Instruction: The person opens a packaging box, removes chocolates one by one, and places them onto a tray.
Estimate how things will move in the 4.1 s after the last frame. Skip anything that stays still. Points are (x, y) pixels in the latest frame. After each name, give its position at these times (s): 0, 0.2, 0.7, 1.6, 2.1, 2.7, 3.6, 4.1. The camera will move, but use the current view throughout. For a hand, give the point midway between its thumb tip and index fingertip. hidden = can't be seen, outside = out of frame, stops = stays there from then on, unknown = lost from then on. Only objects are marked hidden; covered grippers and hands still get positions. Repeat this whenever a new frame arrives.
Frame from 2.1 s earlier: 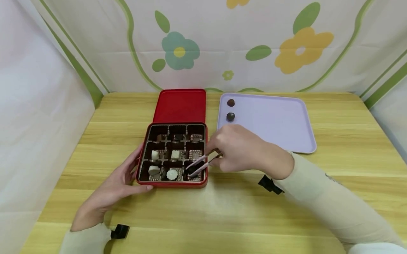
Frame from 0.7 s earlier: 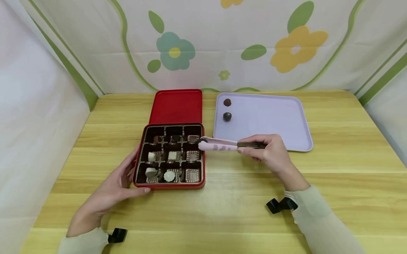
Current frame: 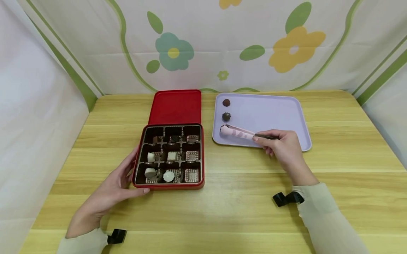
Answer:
pink tongs: (248, 135) (248, 135) (251, 134) (252, 134) (253, 133) (246, 130) (226, 128) (202, 127)
right hand: (255, 137) (255, 137) (258, 136) (258, 136) (259, 135) (254, 133) (234, 132) (208, 128)

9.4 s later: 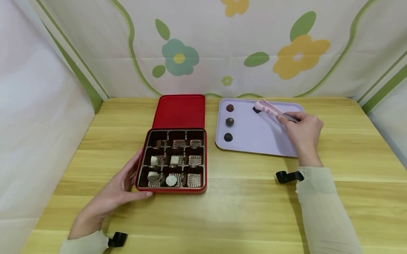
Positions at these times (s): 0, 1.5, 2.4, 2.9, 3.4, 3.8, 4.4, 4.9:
pink tongs: (277, 113) (270, 107) (226, 121) (203, 143) (196, 149) (192, 150) (189, 150) (188, 151)
right hand: (283, 114) (276, 110) (234, 124) (211, 144) (199, 149) (195, 150) (191, 150) (190, 151)

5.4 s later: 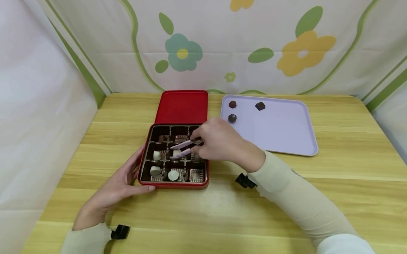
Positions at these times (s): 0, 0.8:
pink tongs: (190, 147) (198, 143)
right hand: (191, 147) (202, 143)

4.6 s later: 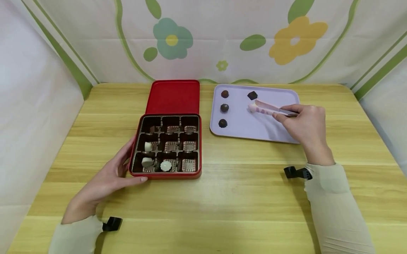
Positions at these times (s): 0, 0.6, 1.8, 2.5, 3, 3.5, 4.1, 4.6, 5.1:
pink tongs: (274, 111) (274, 109) (231, 118) (200, 136) (185, 155) (180, 156) (180, 156) (191, 146) (221, 131)
white round ridged chocolate: (166, 166) (166, 166) (166, 166) (166, 166) (166, 166) (166, 166) (166, 166) (167, 156) (193, 137)
right hand: (281, 112) (280, 110) (239, 122) (206, 138) (189, 156) (181, 157) (182, 156) (194, 146) (229, 133)

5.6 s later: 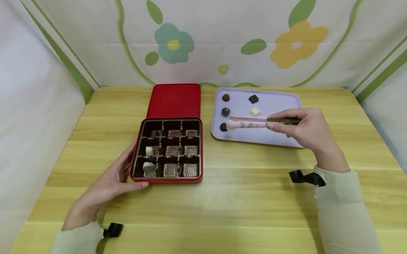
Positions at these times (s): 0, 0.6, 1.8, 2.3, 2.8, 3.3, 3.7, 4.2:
pink tongs: (261, 123) (281, 124) (289, 122) (286, 124) (287, 116) (278, 111) (271, 110) (265, 111)
white round ridged chocolate: (231, 126) (252, 129) (259, 126) stops
right hand: (271, 123) (289, 123) (297, 123) (295, 125) (296, 118) (288, 113) (280, 113) (274, 114)

